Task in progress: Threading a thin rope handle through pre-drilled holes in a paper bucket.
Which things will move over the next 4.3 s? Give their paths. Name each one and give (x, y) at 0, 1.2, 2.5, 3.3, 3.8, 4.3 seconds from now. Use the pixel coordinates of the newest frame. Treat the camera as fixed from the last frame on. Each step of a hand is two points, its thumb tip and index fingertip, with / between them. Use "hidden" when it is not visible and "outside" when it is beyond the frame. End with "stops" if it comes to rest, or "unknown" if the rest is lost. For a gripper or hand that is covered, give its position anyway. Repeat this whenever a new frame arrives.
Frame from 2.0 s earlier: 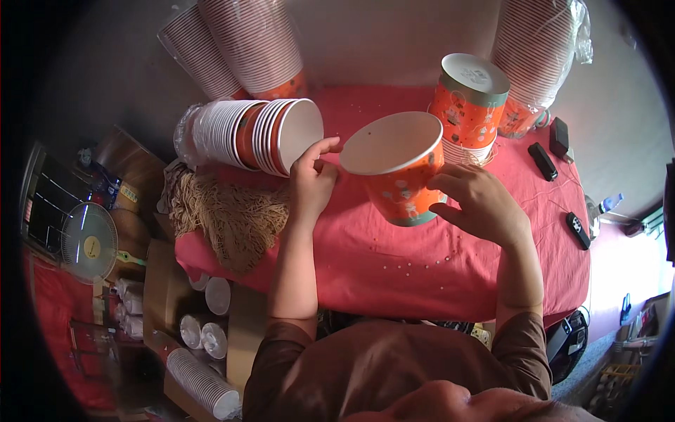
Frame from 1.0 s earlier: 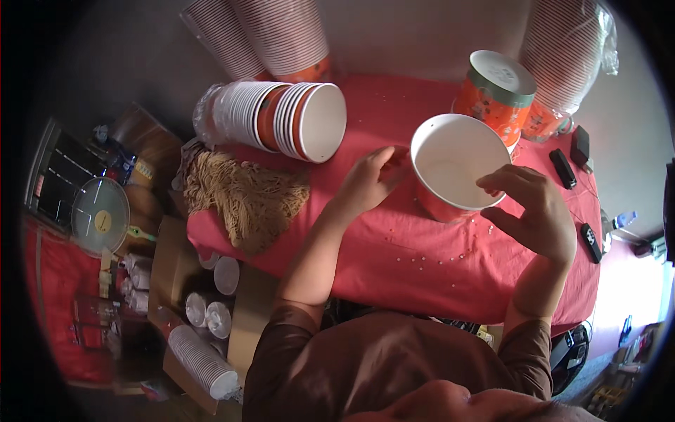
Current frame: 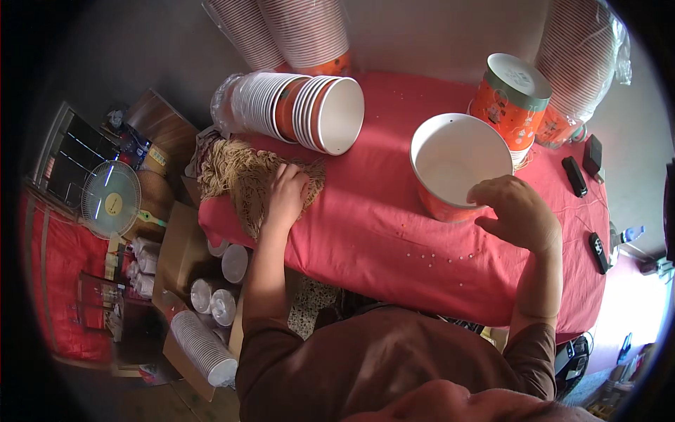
thin tan rope: hidden hidden (434, 190) (488, 205) (483, 231) (460, 192)
left hand: (306, 184)/(306, 182) (422, 208)/(418, 207) (414, 202)/(407, 195) (392, 221)/(409, 208) (440, 179)/(438, 179) (454, 173)/(455, 170)
right hand: (481, 215)/(474, 198) (454, 201)/(451, 189) (469, 181)/(467, 175) (644, 229)/(636, 216) (475, 213)/(481, 202) (475, 198)/(474, 192)

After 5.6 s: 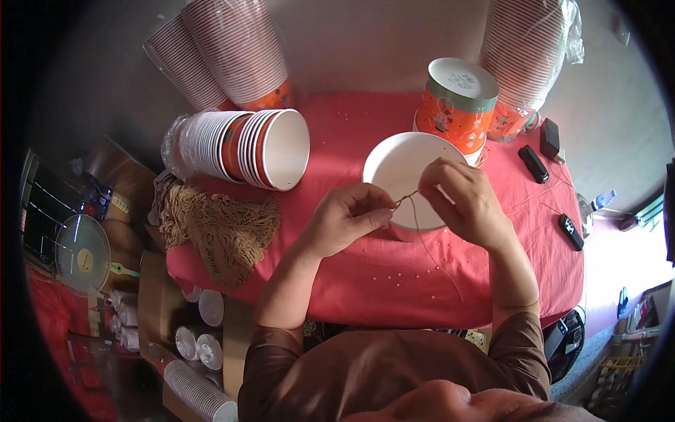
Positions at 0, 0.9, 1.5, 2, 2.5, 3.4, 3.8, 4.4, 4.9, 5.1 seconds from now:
thin tan rope: (417, 224) (426, 246) (427, 250) (429, 250) (427, 247) (416, 244) (422, 245) (427, 248) (439, 252) (408, 197)
left hand: (390, 209)/(394, 205) (393, 212)/(395, 210) (390, 212)/(388, 205) (390, 210)/(389, 203) (391, 214)/(388, 209) (384, 208)/(387, 205) (381, 200)/(386, 203) (382, 200)/(381, 196) (380, 194)/(374, 196) (380, 195)/(373, 195)
right hand: (427, 193)/(432, 187) (402, 214)/(410, 204) (405, 205)/(408, 200) (403, 208)/(410, 203) (401, 211)/(407, 206) (403, 209)/(404, 204) (397, 214)/(401, 203) (406, 209)/(410, 203) (414, 208)/(413, 200) (420, 205)/(417, 195)

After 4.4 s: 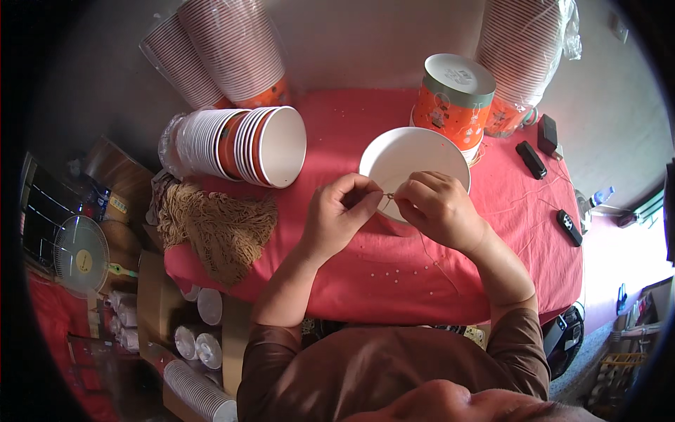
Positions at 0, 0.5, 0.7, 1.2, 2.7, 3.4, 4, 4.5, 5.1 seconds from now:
orange paper bucket with white interior: (413, 177) (419, 175) (421, 176) (404, 177) (406, 180) (381, 183) stops
thin tan rope: (424, 244) (436, 248) (404, 193) (391, 199) (440, 160) (423, 163) (416, 197) (406, 163) (370, 191)
left hand: (378, 196)/(377, 193) (376, 191)/(370, 192) (376, 191)/(369, 192) (387, 204)/(387, 191) (362, 200)/(363, 189) (325, 161)/(324, 154) (388, 225)/(394, 223) (358, 193)/(359, 192) (392, 219)/(390, 213)
right hand: (402, 205)/(406, 198) (411, 204)/(409, 196) (416, 200)/(413, 191) (406, 208)/(406, 196) (457, 160)/(459, 155) (465, 184)/(462, 174) (453, 182)/(448, 183) (448, 152)/(444, 137) (406, 220)/(396, 205)

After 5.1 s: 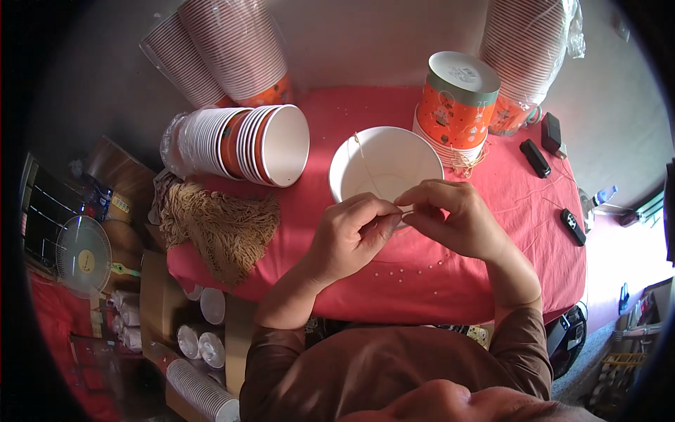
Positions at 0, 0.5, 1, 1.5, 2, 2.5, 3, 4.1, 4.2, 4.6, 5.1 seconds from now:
orange paper bucket with white interior: (386, 179) (386, 179) (386, 179) (382, 179) (399, 173) (407, 174) stops
thin tan rope: (376, 190) (384, 182) (379, 178) (370, 176) (395, 175) (400, 174) (406, 173) stops
left hand: (397, 218)/(396, 212) (394, 213)/(391, 206) (393, 219)/(391, 213) (402, 232)/(400, 223) (385, 217)/(384, 210) (395, 226)/(395, 221) (391, 227)/(395, 223) (392, 220)/(401, 215) stops
right hand: (412, 219)/(401, 204) (414, 206)/(411, 203) (418, 200)/(418, 195) (419, 198)/(419, 194) (419, 205)/(422, 199) (422, 213)/(422, 208) (423, 216)/(420, 212) (417, 212)/(414, 210) stops

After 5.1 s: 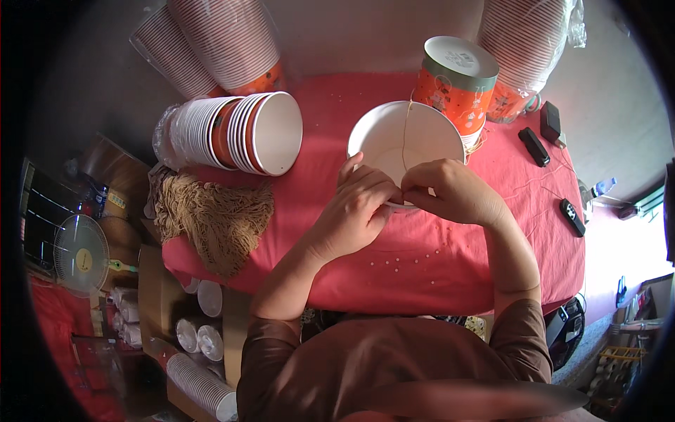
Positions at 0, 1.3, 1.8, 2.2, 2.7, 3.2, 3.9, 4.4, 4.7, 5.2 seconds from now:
orange paper bucket with white interior: (406, 160) (419, 151) (418, 150) (412, 153) (417, 166) stops
thin tan rope: (403, 157) (421, 146) (425, 145) (416, 151) (399, 196) (427, 153) (401, 179) (423, 150) (422, 151) (428, 151)
left hand: (388, 207)/(392, 202) (391, 184)/(383, 179) (387, 182)/(384, 178) (360, 164)/(355, 163) (372, 171)/(372, 155) (385, 192)/(384, 181) (391, 200)/(391, 195) (378, 182)/(379, 183) (381, 186)/(382, 184) (385, 193)/(387, 190)
right hand: (410, 198)/(410, 196) (406, 191)/(409, 184) (405, 185)/(407, 180) (416, 176)/(415, 170) (411, 192)/(403, 173) (404, 189)/(402, 182) (409, 184)/(410, 177) (398, 196)/(399, 181) (403, 193)/(407, 184) (411, 199)/(414, 191)

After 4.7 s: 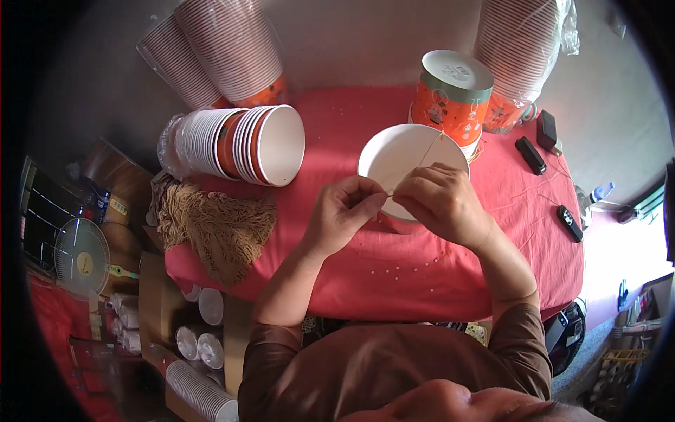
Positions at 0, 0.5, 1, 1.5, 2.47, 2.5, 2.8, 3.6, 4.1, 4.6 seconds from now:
thin tan rope: (420, 162) (425, 163) (428, 161) (426, 165) (426, 165) (426, 165) (420, 164) (426, 163) (404, 194) (410, 189)
left hand: (381, 197)/(382, 195) (384, 203)/(387, 200) (387, 210)/(389, 204) (388, 204)/(386, 199) (379, 202)/(381, 198) (378, 201)/(380, 197) (376, 199)/(381, 197) (379, 200)/(383, 197) (377, 196)/(375, 196) (268, 224)/(273, 223)
right hand: (402, 203)/(406, 194) (409, 208)/(412, 201) (399, 207)/(405, 199) (396, 203)/(404, 203) (391, 210)/(396, 194) (393, 209)/(398, 194) (394, 211)/(392, 200) (401, 205)/(403, 194) (418, 197)/(420, 194) (424, 191)/(426, 189)

